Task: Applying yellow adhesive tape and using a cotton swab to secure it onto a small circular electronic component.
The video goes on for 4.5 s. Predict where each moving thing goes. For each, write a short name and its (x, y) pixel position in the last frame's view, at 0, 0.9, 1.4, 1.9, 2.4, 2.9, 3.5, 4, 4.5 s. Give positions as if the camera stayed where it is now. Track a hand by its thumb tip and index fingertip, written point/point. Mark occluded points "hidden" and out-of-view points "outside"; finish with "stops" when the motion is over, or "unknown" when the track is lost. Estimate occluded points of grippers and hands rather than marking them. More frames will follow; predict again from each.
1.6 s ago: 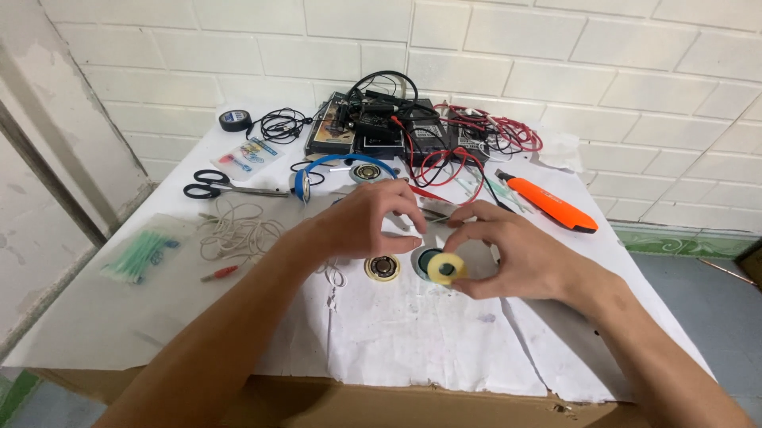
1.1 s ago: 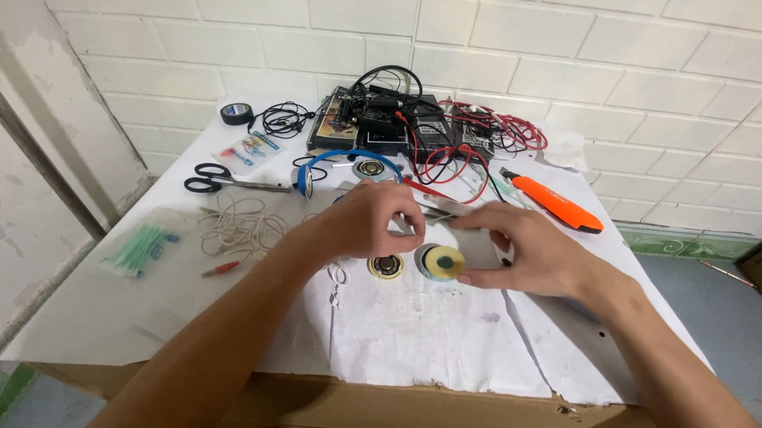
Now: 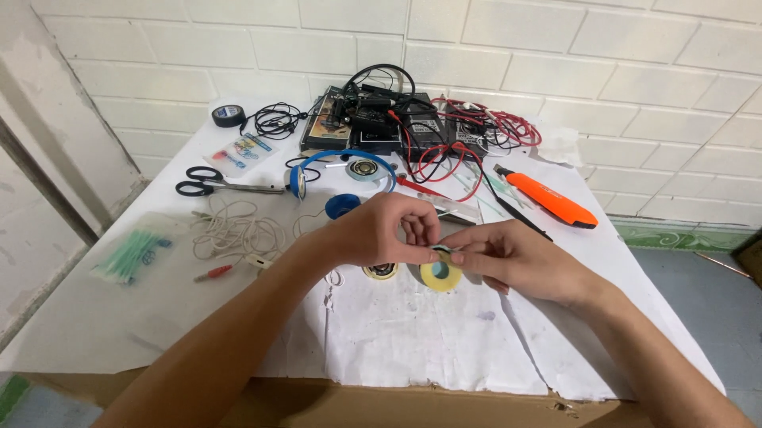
yellow foam ring: (441, 272) (462, 247) (467, 232) (447, 226) (449, 237) (449, 249) (447, 236) (448, 238) (459, 221)
light blue round earcup housing: (438, 253) (461, 231) (470, 221) (448, 214) (452, 225) (449, 235) (448, 230) (448, 233) (459, 219)
left hand: (438, 256)/(435, 248) (450, 247)/(452, 222) (450, 224)/(454, 214) (432, 214)/(432, 204) (444, 226)/(451, 201) (443, 245)/(448, 221) (444, 220)/(450, 207) (456, 229)/(455, 209) (459, 227)/(467, 197)
right hand: (453, 260)/(439, 255) (465, 241)/(457, 232) (460, 227)/(457, 217) (473, 236)/(453, 203) (466, 236)/(458, 208) (464, 247)/(459, 222) (471, 241)/(461, 206) (477, 241)/(466, 201) (483, 224)/(474, 205)

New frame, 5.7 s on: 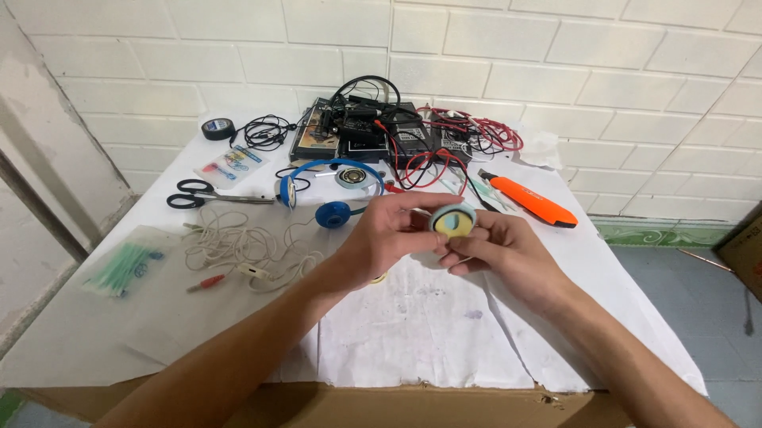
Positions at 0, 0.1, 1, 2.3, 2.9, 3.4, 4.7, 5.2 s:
yellow foam ring: (452, 224) (454, 218) (450, 224) (432, 231) (432, 228) (432, 223) (451, 238) (446, 230)
light blue round earcup housing: (452, 221) (454, 216) (450, 222) (432, 230) (432, 230) (432, 223) (454, 226) (459, 223)
left hand: (445, 243)/(456, 202) (449, 246)/(456, 202) (448, 247)/(448, 202) (447, 230)/(441, 211) (450, 237)/(448, 212) (446, 230)/(451, 211) (445, 239)/(451, 212) (461, 239)/(463, 211)
right hand: (451, 241)/(440, 236) (452, 234)/(441, 234) (451, 231)/(449, 246) (456, 240)/(446, 243) (460, 237)/(451, 236) (461, 236)/(453, 233) (457, 233)/(449, 227) (466, 245)/(447, 268)

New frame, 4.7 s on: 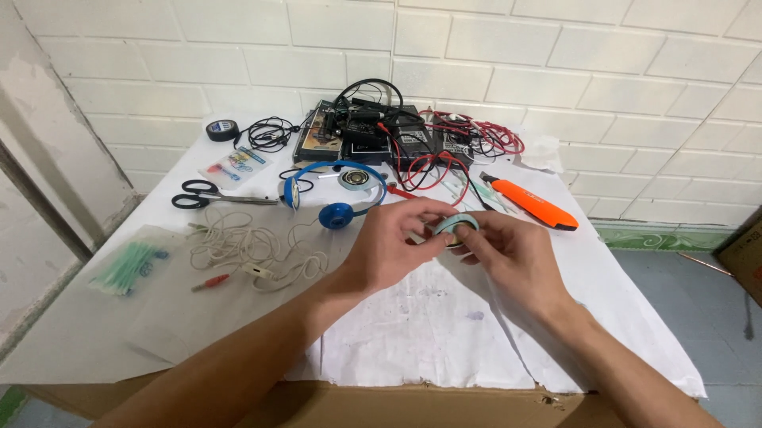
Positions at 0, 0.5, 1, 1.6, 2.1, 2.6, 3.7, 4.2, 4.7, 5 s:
yellow foam ring: (454, 239) (449, 231) (444, 223) (436, 244) (417, 269) stops
light blue round earcup housing: (456, 227) (461, 224) (443, 220) (436, 244) (417, 270) stops
light blue craft knife: hidden hidden hidden hidden hidden (532, 283) (466, 255) (473, 261) (472, 278) (474, 272)
left hand: (447, 240)/(454, 213) (464, 239)/(465, 212) (448, 223)/(445, 204) (447, 221)/(451, 212) (442, 256)/(452, 214) (429, 279)/(430, 263) (439, 253)/(441, 246) (436, 250)/(444, 245) (420, 292)/(429, 261) (417, 291)/(422, 253)
right hand: (459, 234)/(451, 229) (467, 246)/(449, 269) (454, 250)/(449, 253) (451, 243)/(445, 255) (462, 235)/(455, 232) (532, 295)/(529, 272) (487, 254)/(460, 236) (468, 270)/(453, 228) (454, 280)/(428, 270) (449, 273)/(432, 259)

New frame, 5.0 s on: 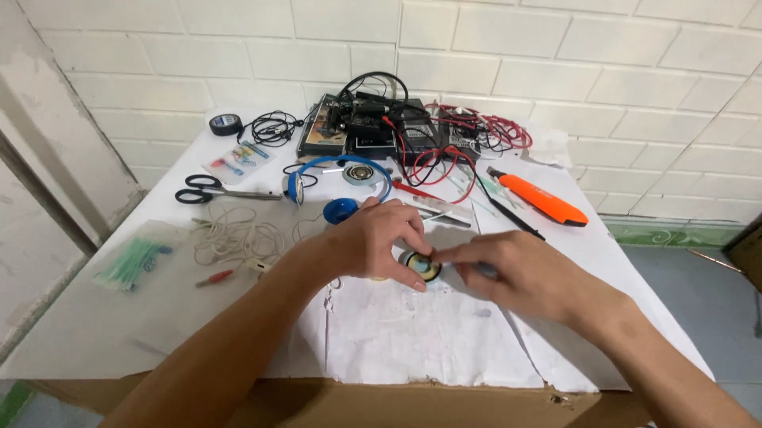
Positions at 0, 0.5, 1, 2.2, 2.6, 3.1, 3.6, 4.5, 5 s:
light blue craft knife: (482, 270) (485, 265) (482, 283) (498, 293) (502, 263) (499, 279) (499, 274) (475, 276) (491, 270)
left hand: (423, 289)/(428, 250) (426, 289)/(435, 250) (418, 287)/(420, 249) (426, 284)/(443, 252) (430, 287)/(437, 255) (412, 269)/(420, 254) (411, 268)/(413, 252) (418, 288)/(424, 247) (418, 286)/(425, 247)
right hand: (457, 271)/(438, 256) (465, 273)/(442, 262) (459, 287)/(435, 273) (475, 298)/(447, 288) (483, 275)/(458, 259) (476, 285)/(448, 276) (477, 283)/(452, 273) (448, 284)/(429, 275) (472, 278)/(448, 266)

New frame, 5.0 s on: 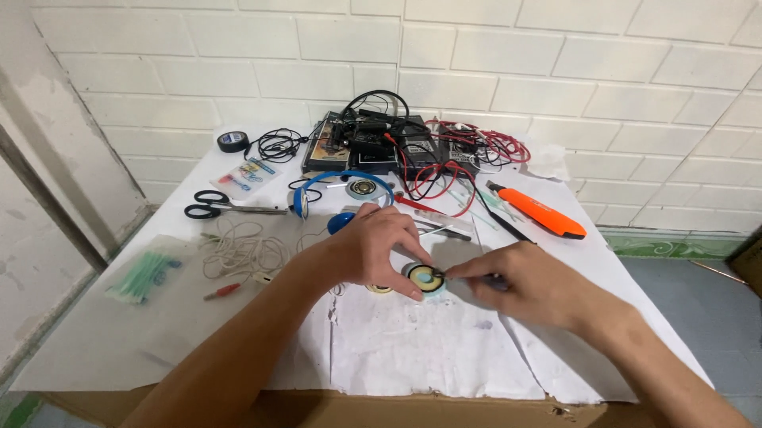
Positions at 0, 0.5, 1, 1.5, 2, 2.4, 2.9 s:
light blue craft knife: (492, 282) (496, 286) (508, 264) (509, 265) (510, 267) (510, 268) (484, 279)
cream-rimmed speaker driver: (380, 288) (380, 288) (383, 282) (387, 276) (392, 261) (450, 319) (439, 275)
left hand: (421, 298)/(427, 260) (418, 280)/(424, 259) (432, 307)/(434, 269) (388, 297)/(413, 262) (390, 280)/(417, 245) (445, 337)/(484, 307) (444, 293)/(444, 245)
right hand: (473, 290)/(450, 278) (473, 298)/(451, 287) (508, 273)/(481, 254) (469, 300)/(461, 256) (442, 286)/(440, 246) (509, 283)/(513, 257) (499, 290)/(474, 258)

